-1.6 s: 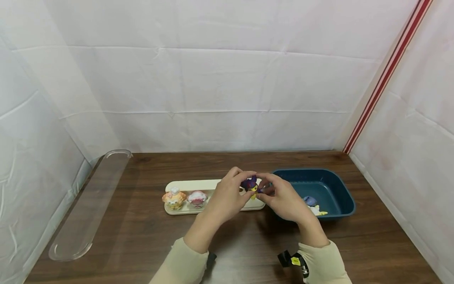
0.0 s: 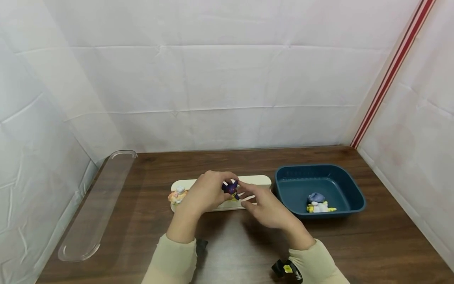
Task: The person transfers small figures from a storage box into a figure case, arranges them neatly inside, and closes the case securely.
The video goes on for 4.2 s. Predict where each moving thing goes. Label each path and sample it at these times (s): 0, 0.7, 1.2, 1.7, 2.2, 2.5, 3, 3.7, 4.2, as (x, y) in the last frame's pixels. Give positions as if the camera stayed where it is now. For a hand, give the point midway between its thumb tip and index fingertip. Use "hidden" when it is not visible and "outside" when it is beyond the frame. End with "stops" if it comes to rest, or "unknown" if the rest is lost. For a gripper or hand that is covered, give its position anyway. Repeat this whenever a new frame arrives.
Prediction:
purple and yellow figure: (231, 190) (227, 192) (225, 193) (225, 193) (223, 194) stops
left hand: (231, 187) (226, 189) (222, 187) (217, 182) (217, 183) (216, 183) (216, 182) (218, 177) (223, 173)

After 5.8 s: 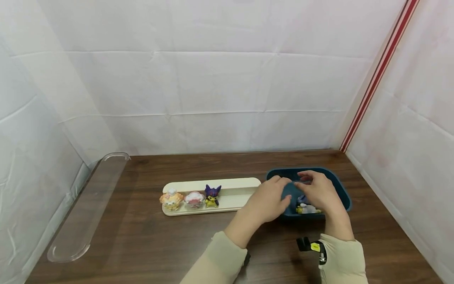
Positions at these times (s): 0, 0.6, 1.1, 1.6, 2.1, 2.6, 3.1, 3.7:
small blue figure: (303, 200) (305, 199) (304, 198) (303, 195) (301, 191) (298, 185) (292, 182) (284, 182)
left hand: (284, 186) (294, 195) (295, 199) (294, 198) (292, 193) (289, 184) (285, 180) (276, 179)
right hand: (288, 177) (296, 184) (296, 188) (297, 188) (296, 182) (293, 176) (289, 172) (280, 172)

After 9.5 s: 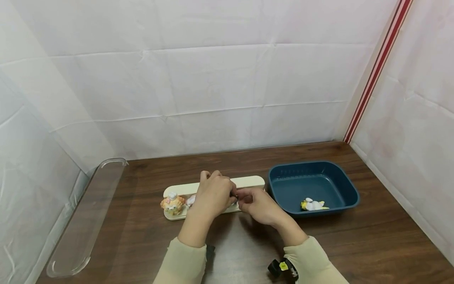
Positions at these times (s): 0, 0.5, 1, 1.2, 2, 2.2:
left hand: (232, 195) (232, 198) (234, 192) (234, 188) (237, 180) (239, 179)
right hand: (231, 196) (230, 196) (229, 194) (232, 193) (242, 182) (247, 179)

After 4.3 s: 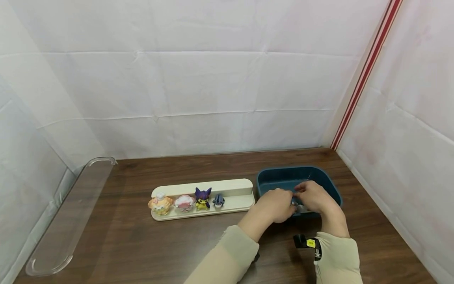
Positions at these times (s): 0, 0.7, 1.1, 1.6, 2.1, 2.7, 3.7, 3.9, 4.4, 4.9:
white and yellow figure: (300, 207) (297, 205) (296, 198) (294, 191) (286, 188) (271, 185) (257, 180) (256, 181) (249, 186) (245, 187)
left hand: (287, 202) (284, 200) (285, 195) (284, 183) (281, 186) (264, 183) (252, 179) (250, 178) (244, 179) (238, 181)
right hand: (287, 189) (286, 191) (286, 184) (286, 174) (282, 170) (268, 170) (255, 177) (251, 178) (243, 181) (245, 180)

